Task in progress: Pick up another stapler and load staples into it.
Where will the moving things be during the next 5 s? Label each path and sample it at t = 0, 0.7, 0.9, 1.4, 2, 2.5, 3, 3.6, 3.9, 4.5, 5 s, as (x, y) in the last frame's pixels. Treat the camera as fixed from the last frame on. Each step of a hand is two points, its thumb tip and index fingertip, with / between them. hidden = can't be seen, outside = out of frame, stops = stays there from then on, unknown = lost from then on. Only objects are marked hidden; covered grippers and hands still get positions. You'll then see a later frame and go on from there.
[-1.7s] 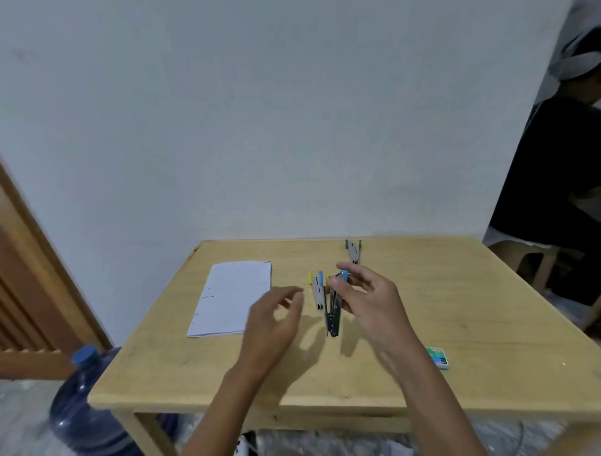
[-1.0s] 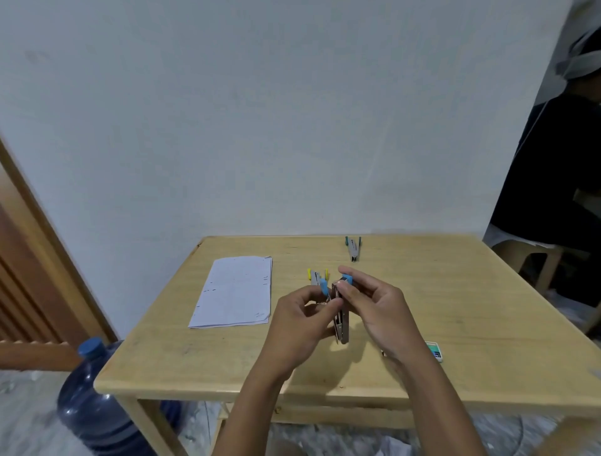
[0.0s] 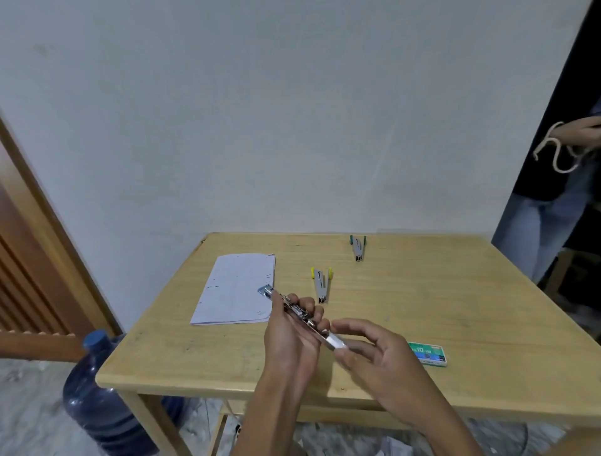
blue-tipped metal stapler: (308, 322) (329, 356) (330, 360) (326, 361) (332, 365) (331, 366) (337, 349) (329, 334) (339, 347) stops
left hand: (277, 288)/(298, 302) (331, 307)/(357, 322) (331, 313)/(354, 332) (324, 311)/(341, 330) (336, 311)/(353, 344) (336, 322)/(351, 345) (349, 310)/(356, 335) (349, 296)/(352, 321) (347, 305)/(353, 323) (348, 307)/(350, 327) (347, 308)/(350, 329)
right hand: (334, 352)/(327, 334) (332, 310)/(326, 294) (335, 318)/(329, 313) (330, 338)/(329, 336) (333, 329)/(331, 305) (336, 327)/(328, 321) (380, 312)/(354, 309) (381, 313)/(378, 299) (401, 298)/(388, 292) (410, 315)/(405, 316) (389, 340)/(390, 338)

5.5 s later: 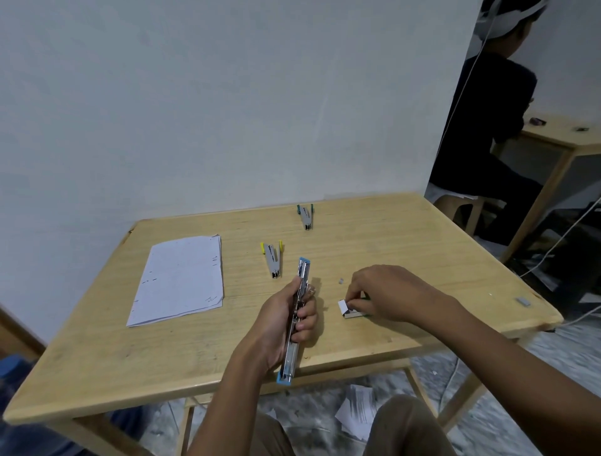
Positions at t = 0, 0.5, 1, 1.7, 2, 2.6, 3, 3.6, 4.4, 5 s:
blue-tipped metal stapler: (295, 321) (295, 321) (297, 321) (296, 322) (296, 321) (295, 321) (295, 320) (295, 320) (295, 321) (286, 299)
small strip of staples: hidden (345, 282) (313, 286) (305, 288) (306, 288) hidden hidden hidden hidden hidden
left hand: (302, 278)/(307, 299) (303, 277)/(308, 298) (307, 276)/(312, 299) (306, 278)/(309, 303) (305, 279)/(309, 301) (306, 279)/(311, 303) (305, 279)/(314, 301) (305, 279)/(306, 303) (300, 277)/(306, 306) (266, 265)/(283, 268)
right hand: (346, 298)/(343, 299) (348, 283)/(341, 282) (318, 282)/(309, 279) (304, 281)/(303, 278) (304, 282)/(302, 279) (309, 282)/(305, 281) (321, 289)/(305, 284) (310, 288)/(307, 281) (306, 282)/(303, 278) (306, 348)/(301, 324)

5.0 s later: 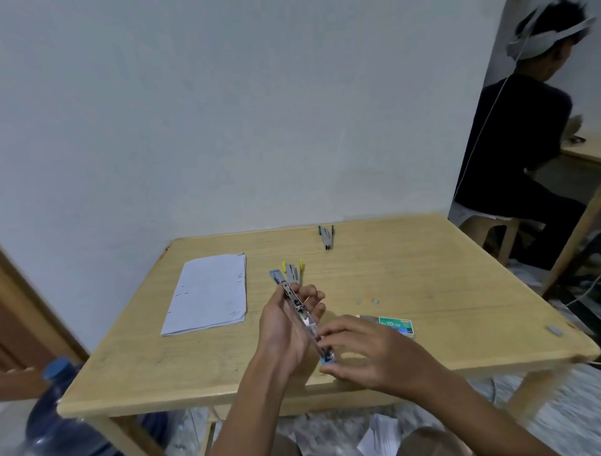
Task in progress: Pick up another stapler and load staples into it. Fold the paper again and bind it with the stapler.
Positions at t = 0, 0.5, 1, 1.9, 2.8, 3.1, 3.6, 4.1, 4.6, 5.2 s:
blue-tipped metal stapler: (303, 316) (322, 312) (307, 318) (316, 299) (333, 293) (340, 274) (316, 283) (333, 287) (319, 289) (312, 318)
white folded paper: (208, 293) (208, 293) (208, 293) (220, 291) (263, 278) (286, 237) (245, 251) (270, 254) (262, 248) (262, 243)
left hand: (285, 282)/(302, 286) (315, 307)/(341, 322) (300, 305)/(332, 323) (195, 290)/(194, 295) (229, 255)/(241, 253) (226, 254)/(211, 262) (245, 262)/(253, 250) (259, 265)/(263, 258) (280, 278)/(284, 278) (283, 274)/(287, 279)
right hand: (321, 364)/(317, 340) (321, 263)/(301, 283) (305, 277)/(290, 292) (297, 272)/(293, 286) (301, 258)/(298, 262) (317, 245)/(318, 241) (283, 268)/(307, 246) (304, 260)/(309, 256) (292, 267)/(298, 262) (306, 281)/(286, 290)

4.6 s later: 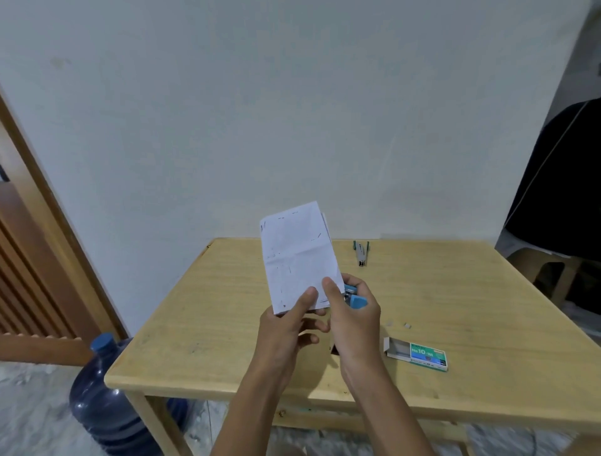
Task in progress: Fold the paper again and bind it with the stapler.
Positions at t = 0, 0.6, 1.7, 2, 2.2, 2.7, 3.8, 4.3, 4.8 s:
blue-tipped metal stapler: (352, 306) (342, 333) (331, 339) (336, 336) (338, 334) (338, 336) (359, 329) (344, 260) (331, 250)
white folded paper: (300, 258) (302, 253) (311, 263) (317, 265) (317, 264) (316, 265) (256, 285) (240, 277) (240, 277)
left hand: (315, 289)/(318, 289) (319, 285)/(321, 291) (321, 299)/(320, 313) (322, 299)/(321, 314) (316, 293)/(320, 301) (312, 294)/(315, 304) (256, 291)/(226, 272) (252, 286)/(249, 294) (254, 287)/(250, 289)
right hand: (328, 280)/(334, 276) (340, 295)/(320, 302) (324, 299)/(314, 301) (331, 295)/(317, 298) (328, 293)/(315, 294) (322, 292)/(313, 297) (347, 314)/(339, 314) (341, 265)/(351, 270) (330, 253)/(337, 257)

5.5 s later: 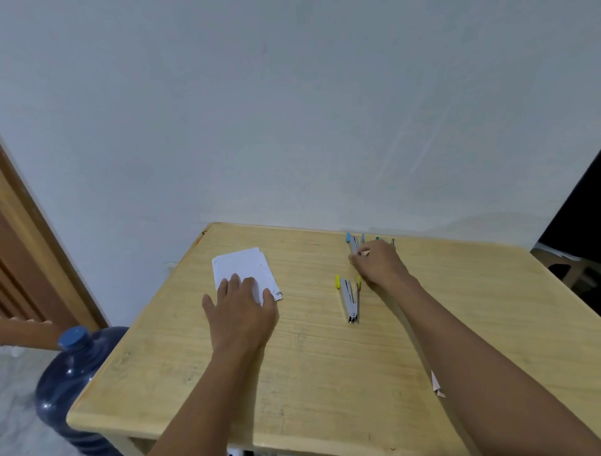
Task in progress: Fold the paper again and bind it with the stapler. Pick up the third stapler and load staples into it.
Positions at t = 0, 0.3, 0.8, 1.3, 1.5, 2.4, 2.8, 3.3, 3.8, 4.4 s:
yellow-tipped metal stapler: (349, 299) (348, 299) (363, 313) (413, 350) (424, 364) (451, 369) (448, 373) (462, 374) (454, 364) (457, 375)
left hand: (264, 291)/(255, 285) (267, 289)/(253, 281) (277, 294)/(272, 293) (420, 327)/(427, 344) (426, 331)/(434, 342) (445, 341)/(457, 354) (437, 344)/(447, 354) (452, 353)/(457, 362) (444, 345)/(449, 348) (446, 349)/(447, 360)
right hand: (352, 254)/(359, 260) (353, 279)/(370, 296) (369, 294)/(383, 319) (413, 324)/(412, 332) (428, 342)/(426, 340) (461, 351)/(429, 343) (447, 354)/(413, 350) (462, 354)/(434, 366) (464, 343)/(426, 348) (446, 327)/(431, 339)

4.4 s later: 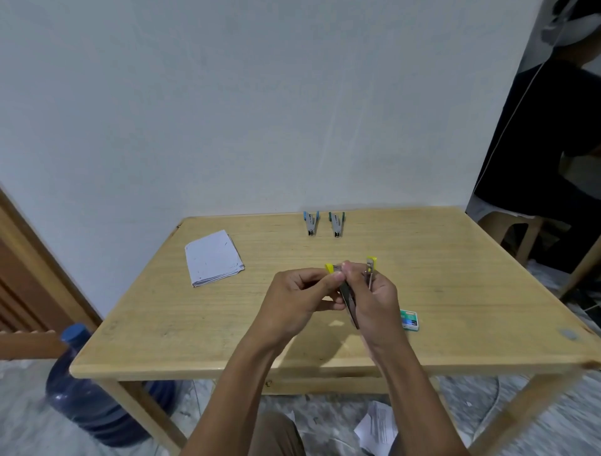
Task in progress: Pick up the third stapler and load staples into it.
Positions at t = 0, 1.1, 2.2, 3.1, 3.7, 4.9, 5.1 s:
yellow-tipped metal stapler: (349, 291) (313, 319) (303, 319) (304, 321) (299, 328) (297, 318) (297, 318)
left hand: (341, 274)/(348, 285) (318, 274)/(328, 322) (306, 274)/(312, 303) (313, 278)/(315, 304) (309, 287)/(315, 307) (296, 275)/(307, 292) (293, 278)/(301, 301)
right hand: (338, 258)/(331, 270) (313, 267)/(293, 270) (316, 279)/(315, 278) (324, 284)/(326, 282) (317, 294)/(317, 296) (295, 327)/(305, 328) (297, 323)/(304, 330)

